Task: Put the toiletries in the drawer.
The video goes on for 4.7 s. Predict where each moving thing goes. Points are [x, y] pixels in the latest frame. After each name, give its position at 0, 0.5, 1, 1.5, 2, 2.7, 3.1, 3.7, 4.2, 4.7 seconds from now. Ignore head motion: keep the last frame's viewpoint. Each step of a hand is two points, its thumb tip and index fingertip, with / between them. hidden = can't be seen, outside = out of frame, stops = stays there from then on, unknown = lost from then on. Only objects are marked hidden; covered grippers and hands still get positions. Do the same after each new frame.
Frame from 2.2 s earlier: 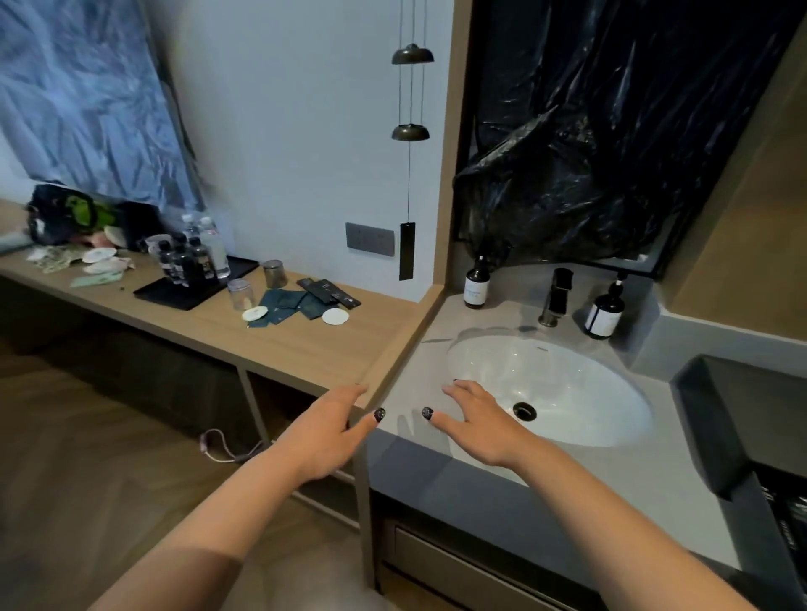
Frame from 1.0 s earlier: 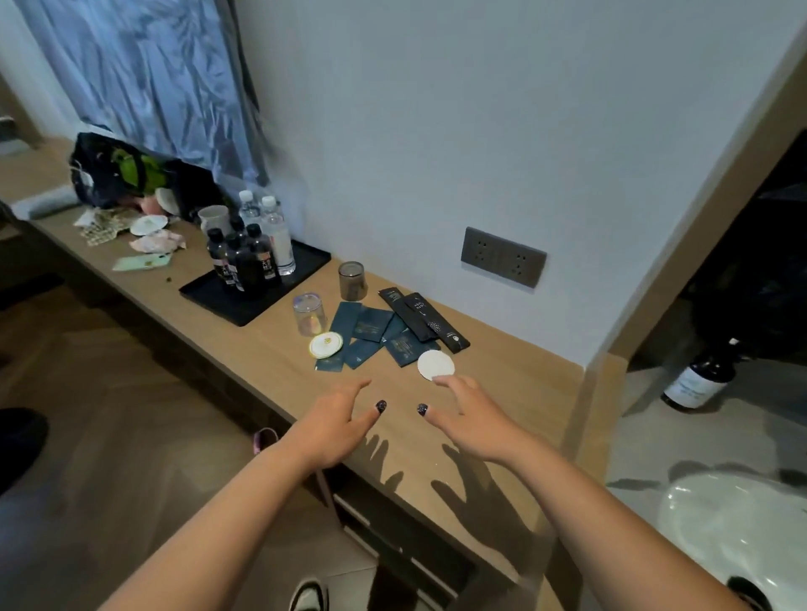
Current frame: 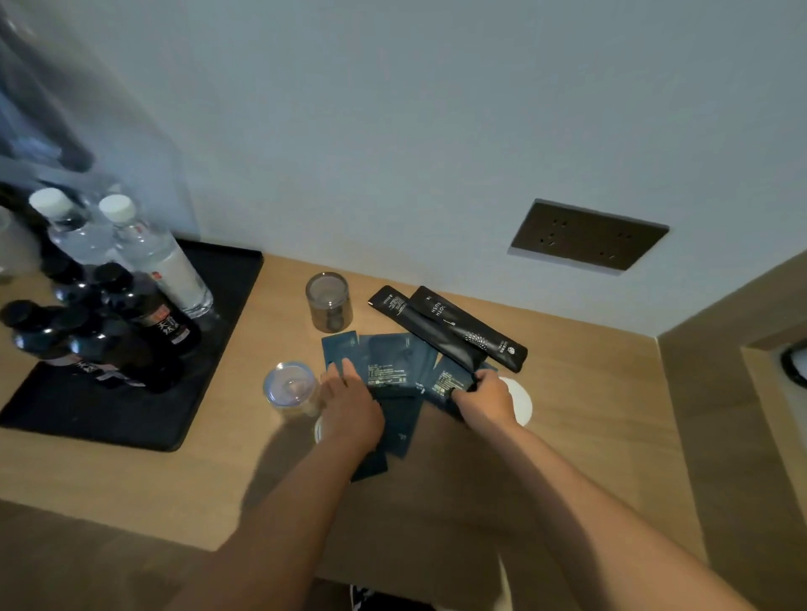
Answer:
long teal toiletry packet: [348, 368] [356, 368] [367, 410] [410, 355] [679, 450] hidden hidden hidden hidden hidden
square teal sachet: [450, 384] [450, 373] [460, 373] [505, 399] [733, 519] hidden hidden hidden hidden hidden
left hand: [372, 394]/[337, 356] [375, 395]/[349, 350] [378, 380]/[355, 356] [405, 313]/[407, 308] [639, 378]/[609, 339] unknown
right hand: [454, 394]/[475, 374] [425, 382]/[483, 361] [464, 394]/[462, 378] [511, 395]/[498, 367] [722, 561]/[706, 511] unknown

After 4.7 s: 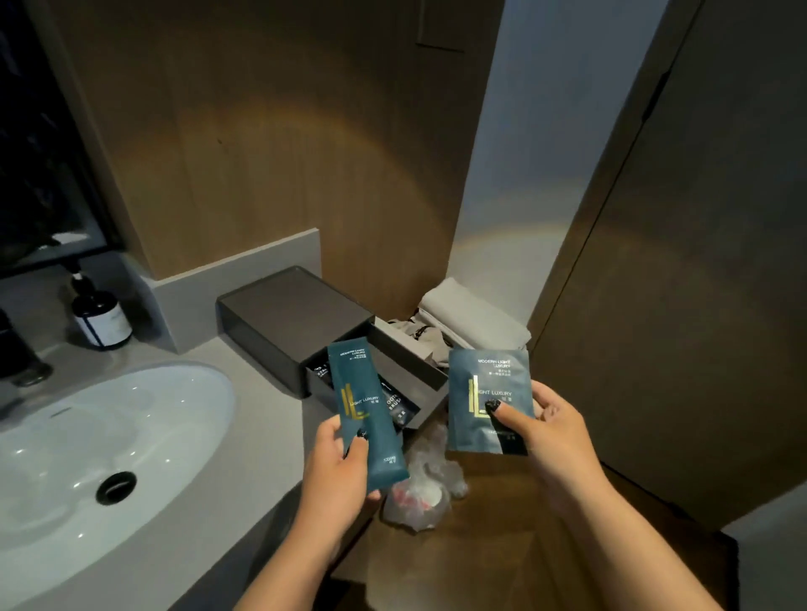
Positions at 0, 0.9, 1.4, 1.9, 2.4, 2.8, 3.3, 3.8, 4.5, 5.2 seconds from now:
long teal toiletry packet: [366, 413] [403, 372] [391, 372] [403, 364] [398, 368] [397, 377] stops
square teal sachet: [489, 401] [465, 347] [445, 331] [445, 337] [437, 337] [416, 346] [372, 371] [365, 363] [364, 366] [358, 356]
left hand: [362, 434]/[360, 416] [415, 406]/[385, 369] [407, 395]/[373, 374] [414, 383]/[383, 361] [413, 388]/[375, 359] [410, 359]/[401, 350] [371, 381]/[360, 360] [376, 368]/[355, 354] [376, 362]/[345, 347] [406, 373]/[368, 349]
right hand: [490, 407]/[497, 379] [473, 338]/[467, 331] [458, 320]/[450, 314] [455, 326]/[448, 320] [447, 326]/[439, 319] [429, 331]/[422, 326] [403, 359]/[390, 336] [413, 362]/[401, 330] [416, 368]/[401, 351] [417, 345]/[396, 324]

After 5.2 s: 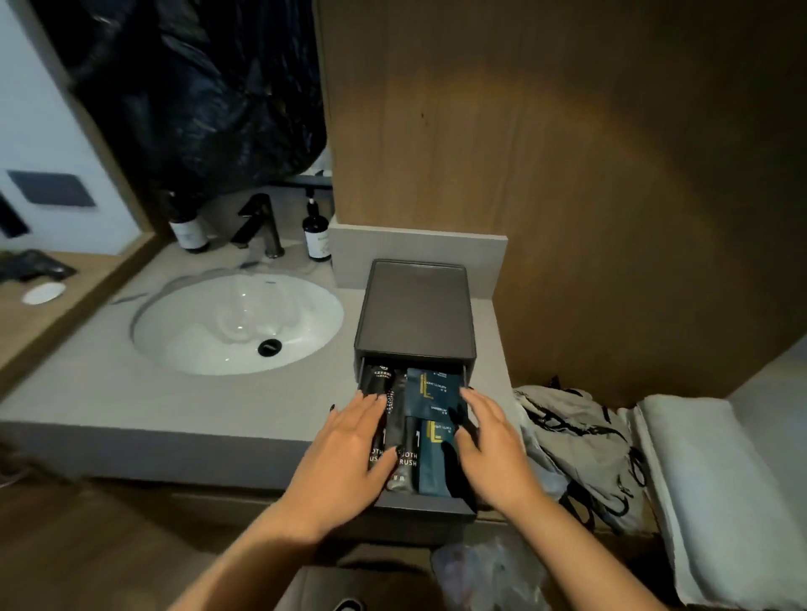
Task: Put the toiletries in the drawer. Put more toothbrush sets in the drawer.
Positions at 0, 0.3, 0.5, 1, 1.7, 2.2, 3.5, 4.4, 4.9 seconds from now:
left hand: [398, 441]/[386, 383] [352, 456]/[327, 383] [320, 455]/[292, 377] [30, 475]/[38, 391] outside outside outside outside outside
right hand: [457, 426]/[459, 384] [401, 438]/[414, 373] [359, 446]/[374, 372] [179, 408]/[216, 346] outside/[12, 345] outside outside outside outside/[3, 260]

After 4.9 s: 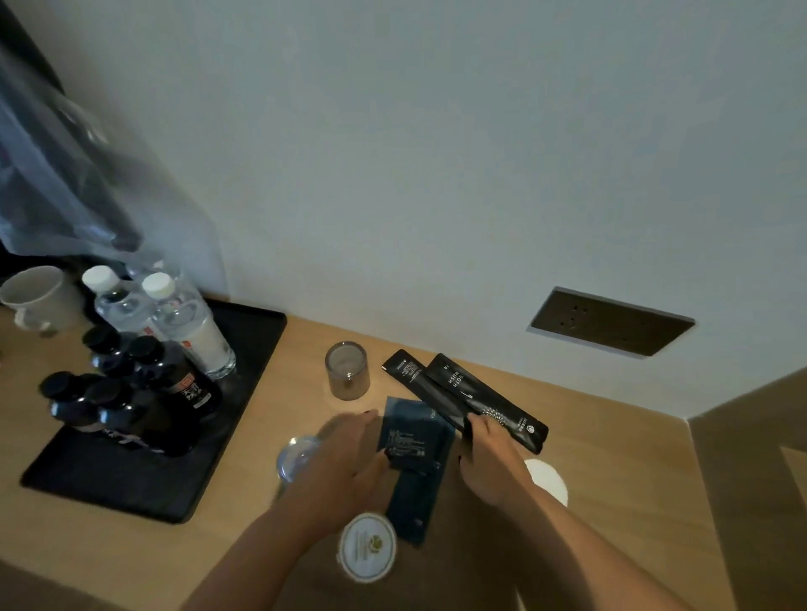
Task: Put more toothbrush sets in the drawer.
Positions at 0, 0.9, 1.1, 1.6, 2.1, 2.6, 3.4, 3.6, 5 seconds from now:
black toothbrush packet: [426, 389] [469, 413] [489, 444] [442, 426] [345, 408] [327, 407] [401, 476] [420, 493] hidden
black toothbrush packet: [488, 402] [488, 402] [488, 402] [488, 402] [484, 395] [469, 373] [513, 455] [540, 480] hidden
left hand: [381, 445]/[381, 436] [446, 441]/[444, 378] [500, 457]/[498, 380] [447, 441]/[450, 430] [349, 412]/[353, 392] [329, 402]/[336, 384] [418, 457]/[436, 452] [444, 487]/[449, 487] unknown
right hand: [466, 450]/[467, 411] [523, 433]/[506, 419] [555, 449]/[533, 434] [559, 389]/[547, 378] [488, 438]/[493, 394] [504, 423]/[488, 389] [612, 487]/[596, 455] [638, 565]/[619, 500] unknown

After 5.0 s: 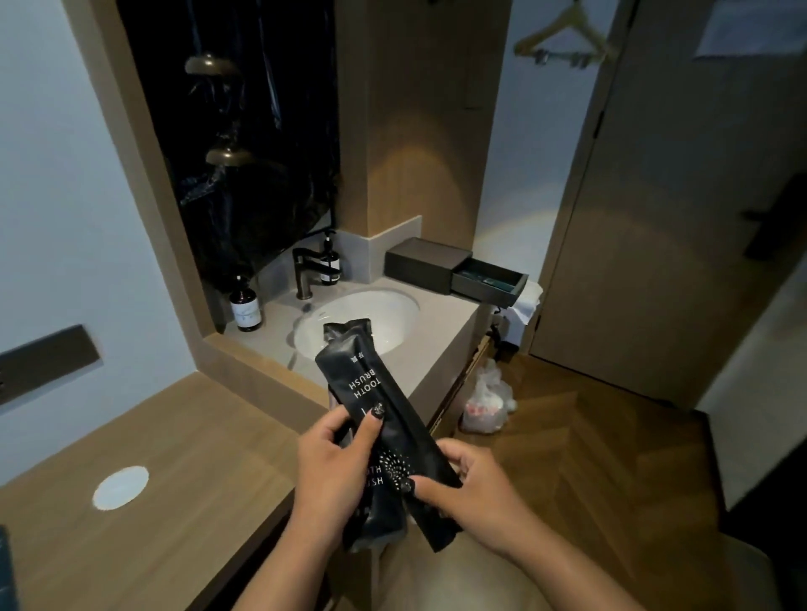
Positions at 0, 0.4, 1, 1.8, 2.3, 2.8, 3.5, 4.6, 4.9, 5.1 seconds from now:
black toothbrush packet: [373, 485] [290, 443] [278, 285] [546, 264] [586, 251] [553, 214] [532, 206] [510, 242] stops
black toothbrush packet: [388, 435] [304, 379] [273, 314] [521, 276] [552, 253] [516, 225] [504, 212] [500, 230] stops
left hand: [377, 411]/[386, 406] [327, 404]/[330, 396] [321, 377]/[322, 365] [516, 330]/[519, 322] [543, 305]/[548, 298] [510, 269]/[511, 265] [466, 255]/[463, 254] [462, 274]/[462, 269] stops
right hand: [409, 483]/[408, 468] [349, 470]/[345, 473] [360, 394]/[354, 398] [564, 283]/[566, 275] [592, 266]/[591, 267] [544, 248]/[544, 249] [514, 247]/[510, 243] [483, 282]/[479, 286] [481, 285]/[489, 282] [479, 286]/[488, 279]

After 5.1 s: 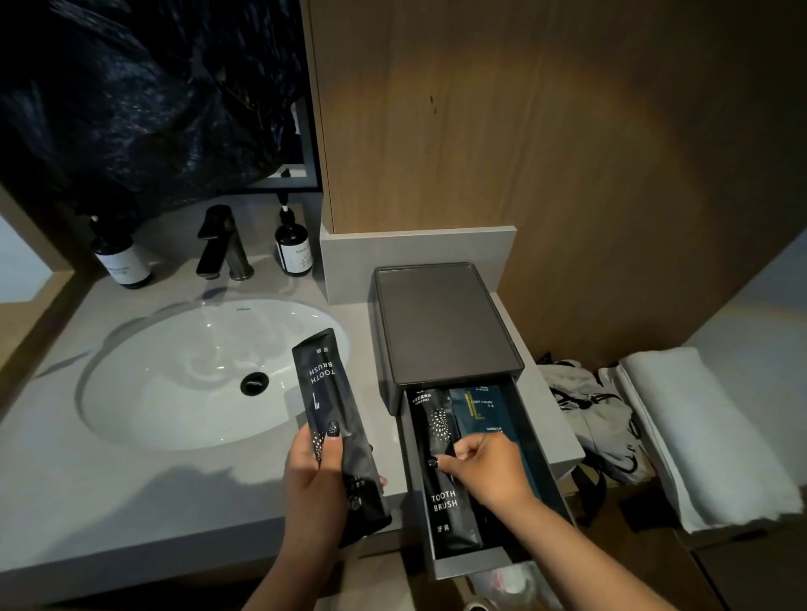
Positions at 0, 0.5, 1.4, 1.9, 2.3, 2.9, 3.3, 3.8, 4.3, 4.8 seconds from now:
black toothbrush packet: [443, 470] [457, 461] [471, 413] stops
black toothbrush packet: [340, 433] [348, 433] [528, 451] [507, 479] [473, 464] [471, 463] [484, 461] [508, 412] [473, 425] [539, 499]
left hand: [333, 431]/[346, 423] [346, 433]/[353, 423] [474, 461]/[480, 455] [458, 495]/[447, 422] [460, 489]/[444, 424] [459, 491]/[443, 426] [457, 463]/[464, 429] [488, 484]/[493, 449] [423, 351]/[413, 334] [452, 450]/[458, 409]
right hand: [436, 458]/[456, 466] [438, 483]/[432, 419] [542, 433]/[526, 432] [501, 458]/[489, 448] [469, 441]/[462, 435] [463, 441]/[460, 439] [483, 436]/[478, 430] [530, 405]/[524, 388] [510, 487]/[493, 453] [555, 533]/[531, 499]

